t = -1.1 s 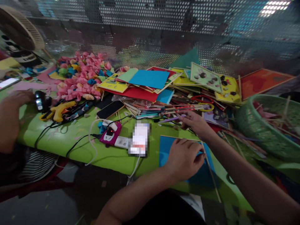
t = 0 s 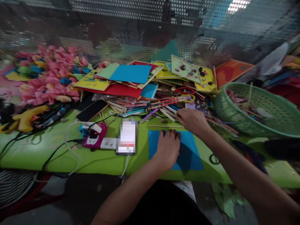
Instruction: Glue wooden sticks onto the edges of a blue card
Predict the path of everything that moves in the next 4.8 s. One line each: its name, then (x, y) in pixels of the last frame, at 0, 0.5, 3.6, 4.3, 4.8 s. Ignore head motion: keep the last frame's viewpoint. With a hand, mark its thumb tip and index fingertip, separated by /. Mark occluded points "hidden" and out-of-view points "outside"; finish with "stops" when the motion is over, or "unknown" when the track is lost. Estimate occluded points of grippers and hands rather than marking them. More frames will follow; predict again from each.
blue card: (175, 150) (175, 151) (184, 138) stops
yellow-handled scissors: (182, 99) (182, 99) (240, 145) (238, 147) (237, 146)
left hand: (181, 147)/(180, 134) (180, 141)/(177, 131) (176, 117)/(176, 119) (178, 118)/(176, 122) (177, 118)/(174, 123)
right hand: (178, 115)/(179, 117) (194, 120)/(193, 120) (239, 151)/(226, 132) (237, 152)/(224, 137) (235, 152)/(222, 139)

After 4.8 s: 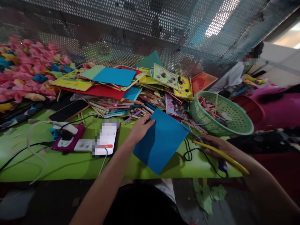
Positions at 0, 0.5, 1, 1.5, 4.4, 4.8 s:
blue card: (160, 140) (160, 141) (160, 144) (161, 145) (163, 161) (164, 147)
yellow-handled scissors: (203, 144) (204, 145) (203, 146) (202, 145) hidden (159, 99)
left hand: (155, 120)/(152, 124) (155, 120)/(152, 125) (157, 121)/(153, 126) (159, 123)/(156, 128) (166, 135)/(158, 138) (159, 124)/(158, 128)

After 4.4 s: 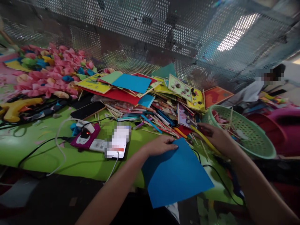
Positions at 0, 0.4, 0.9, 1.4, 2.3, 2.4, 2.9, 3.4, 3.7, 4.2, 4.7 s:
blue card: (176, 174) (176, 159) (173, 162) (168, 168) (168, 164) (164, 160) (162, 149) (169, 161) stops
yellow-handled scissors: hidden (172, 108) (179, 114) stops
left hand: (180, 147)/(171, 148) (173, 134)/(171, 138) (174, 137)/(171, 142) (159, 177)/(164, 164) (156, 180)/(159, 175) (152, 174)/(155, 171) (145, 166)/(143, 170) (157, 176)/(160, 166) (164, 182)/(165, 168) (159, 177)/(162, 162) (160, 170)/(162, 156)

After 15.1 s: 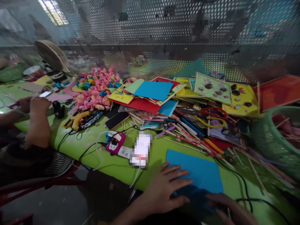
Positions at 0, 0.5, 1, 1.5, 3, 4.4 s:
left hand: (192, 206)/(194, 183) (187, 197)/(192, 181) (185, 194)/(191, 179) (188, 195)/(191, 179) (184, 190)/(187, 175) (184, 190)/(185, 173)

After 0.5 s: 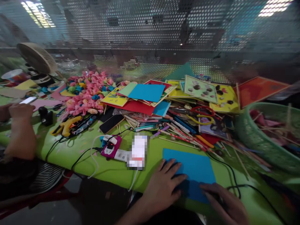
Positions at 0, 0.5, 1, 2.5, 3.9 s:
left hand: (185, 193)/(189, 177) (183, 190)/(187, 175) (186, 191)/(187, 175) (182, 186)/(184, 172) (182, 187)/(181, 170)
right hand: (205, 195)/(201, 190) (235, 180)/(235, 162) (199, 149)/(193, 144) (184, 127)/(184, 127) (195, 153)/(192, 152)

